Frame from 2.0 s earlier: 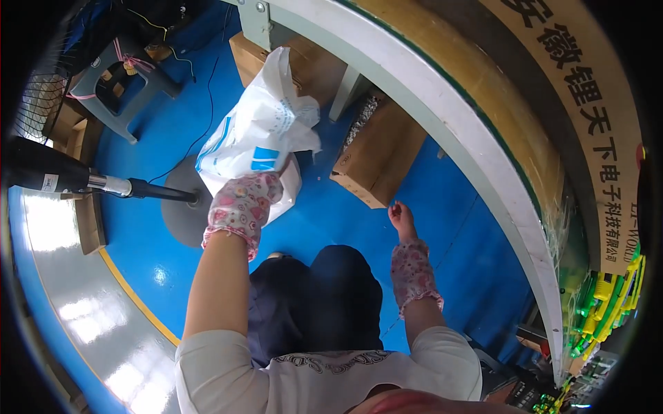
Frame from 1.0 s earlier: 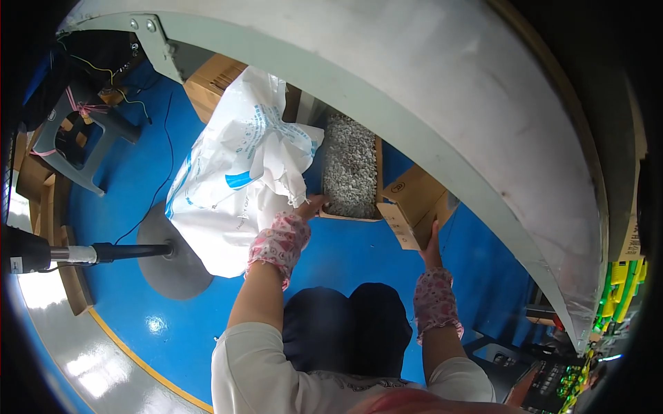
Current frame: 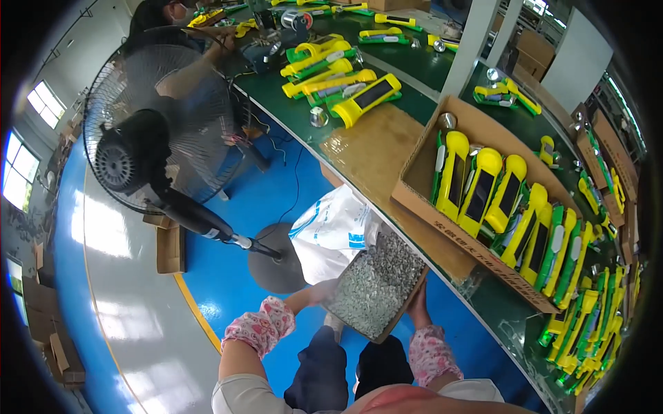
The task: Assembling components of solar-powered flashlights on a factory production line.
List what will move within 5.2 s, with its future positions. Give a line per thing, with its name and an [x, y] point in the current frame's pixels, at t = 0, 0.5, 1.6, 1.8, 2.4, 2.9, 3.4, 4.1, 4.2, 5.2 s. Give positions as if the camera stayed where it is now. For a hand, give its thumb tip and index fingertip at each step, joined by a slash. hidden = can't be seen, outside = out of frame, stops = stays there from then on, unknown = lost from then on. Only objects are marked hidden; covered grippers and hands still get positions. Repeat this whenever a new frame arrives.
cardboard box lid: [422, 260] [399, 249] [399, 249] [399, 249] hidden hidden hidden hidden hidden hidden
left hand: [331, 298]/[343, 284] [280, 404]/[290, 375] unknown
right hand: [423, 278]/[406, 273] [385, 375]/[377, 371] unknown

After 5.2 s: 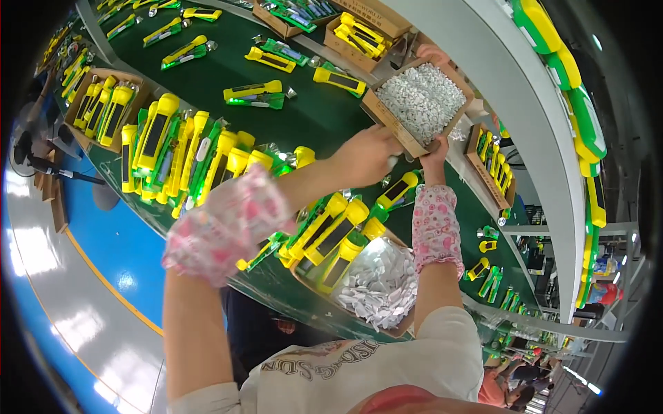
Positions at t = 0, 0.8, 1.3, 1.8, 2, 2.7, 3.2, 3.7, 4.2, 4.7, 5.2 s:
long cardboard tray of small white buttons: [418, 102] [424, 93] [525, 240] stops
yellow and green solar flashlight: [479, 271] [479, 271] [479, 271] [479, 271] [479, 271] [479, 271] [504, 275] [403, 243] [306, 201] [289, 200] [289, 184]
yellow and green solar flashlight: [492, 249] [492, 249] [492, 249] [492, 249] [492, 249] [492, 249] [492, 249] [492, 249] [492, 249] [486, 237] [473, 240]
left hand: [389, 162]/[400, 152] [309, 260]/[321, 249] [328, 311]/[342, 308] [324, 346]/[335, 345] [333, 335]/[342, 334] [362, 312]/[370, 311] [383, 327]/[396, 324] [400, 246]/[400, 233] [307, 211]/[309, 194] [298, 214]/[294, 191] [290, 203]/[297, 174]
right hand: [438, 133]/[433, 124] [456, 119]/[448, 113] [483, 220]/[472, 215] [438, 316]/[440, 319] [442, 317]/[441, 316] [462, 267]/[465, 269] [489, 280]/[500, 279] [414, 287]/[439, 250] [500, 254]/[506, 249] [485, 244]/[491, 227] [470, 240]/[473, 230]

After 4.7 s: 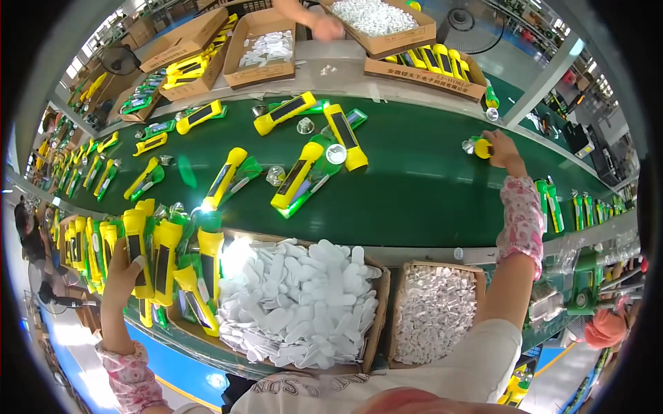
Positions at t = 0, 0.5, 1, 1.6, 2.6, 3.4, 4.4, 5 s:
yellow and green solar flashlight: [137, 252] [137, 238] [143, 231] [143, 231] hidden hidden hidden hidden
yellow and green solar flashlight: [482, 148] [452, 163] [357, 180] [167, 276] [218, 283] stops
yellow and green solar flashlight: [224, 178] [224, 178] [224, 178] [224, 178] [240, 178] [179, 260] [142, 293] [142, 293]
yellow and green solar flashlight: [345, 135] [345, 135] [345, 135] [345, 135] [345, 135] [381, 138] [81, 233] [129, 221]
yellow and green solar flashlight: [297, 174] [297, 174] [297, 174] [297, 174] [297, 174] [297, 174] [297, 174] [341, 165]
left hand: [140, 260]/[137, 242] [139, 253]/[126, 227] [180, 314]/[166, 289] [141, 296]/[125, 279] [257, 196]/[245, 174] [202, 284]/[169, 232] [87, 221]/[92, 208] [136, 226]/[131, 214]
right hand: [494, 157]/[486, 131] [456, 166]/[454, 150] [395, 154]/[393, 159] [189, 255]/[206, 246] [376, 125]/[357, 107] [403, 153]/[404, 130] [342, 161]/[326, 136] [335, 158]/[368, 128]

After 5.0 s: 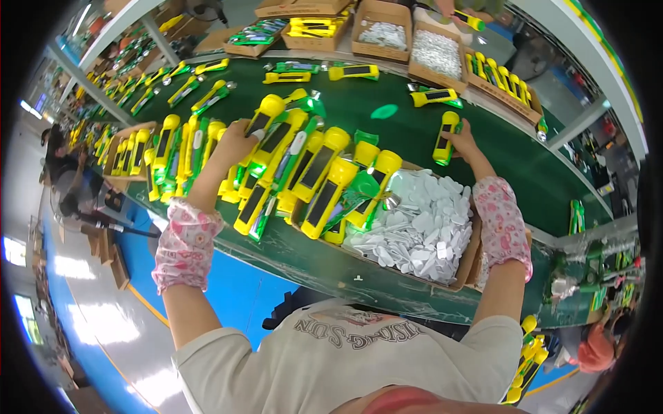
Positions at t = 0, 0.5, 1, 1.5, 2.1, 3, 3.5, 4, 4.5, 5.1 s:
yellow and green solar flashlight: [446, 137] [323, 126] [298, 141] [301, 149] stops
yellow and green solar flashlight: [434, 96] [434, 96] [434, 96] [435, 101] [473, 333] [465, 324] [479, 270] [481, 250] [484, 221] [492, 203]
white oval plastic piece: hidden hidden hidden hidden hidden hidden hidden hidden [509, 218] [461, 209]
left hand: [263, 134]/[253, 124] [315, 131]/[301, 106] [302, 168]/[300, 138] [369, 273]/[387, 253] [391, 187]/[432, 199] [424, 238]/[455, 241] [480, 267]/[486, 272] [483, 258]/[494, 253] [438, 188]/[465, 195] [456, 206]/[466, 183]
right hand: [443, 131]/[463, 118] [316, 118]/[342, 101] [462, 115]/[459, 93] [454, 116]/[454, 103] [453, 250]/[470, 227] [430, 284]/[468, 284] [515, 296]/[505, 281] [474, 238]/[472, 226] [505, 224]/[509, 220] [463, 222]/[465, 203]

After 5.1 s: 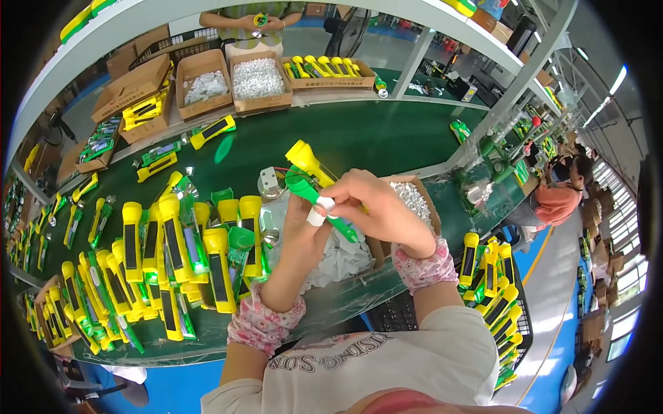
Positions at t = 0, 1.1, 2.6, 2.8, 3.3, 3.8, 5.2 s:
yellow and green solar flashlight: [319, 189] [303, 202] [330, 214] [328, 207] [288, 207] [290, 195] [139, 265]
left hand: [320, 204]/[321, 178] [296, 192]/[302, 187] [333, 210]/[325, 191] [341, 212]/[339, 197] [293, 191]/[296, 192] [272, 178]/[290, 172] [127, 279]/[112, 248]
right hand: [335, 212]/[325, 197] [335, 214]/[329, 198] [332, 252]/[330, 231] [333, 253]/[331, 224] [382, 217]/[384, 212] [391, 212]/[388, 207] [391, 204]/[394, 200]

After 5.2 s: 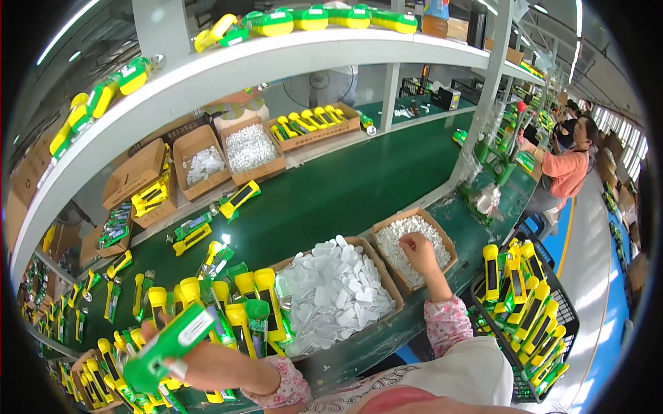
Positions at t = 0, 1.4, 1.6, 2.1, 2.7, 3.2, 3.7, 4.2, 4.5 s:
yellow and green solar flashlight: [171, 347] [326, 264] [320, 264] [310, 262] [320, 247] [323, 242] [317, 246] [300, 242] [308, 234]
left hand: [162, 359]/[145, 334] [331, 264]/[312, 239] [319, 266]/[308, 245] [319, 271]/[302, 246] [329, 277]/[300, 248] [333, 274]/[302, 244] [325, 268]/[299, 241] [306, 260]/[281, 239] [321, 254]/[287, 238]
right hand: [402, 244]/[404, 239] [342, 248]/[338, 243] [335, 246]/[331, 240] [323, 258]/[320, 253] [335, 258]/[320, 225] [333, 252]/[326, 218] [336, 247]/[329, 217] [328, 272]/[320, 240] [314, 275]/[310, 246]

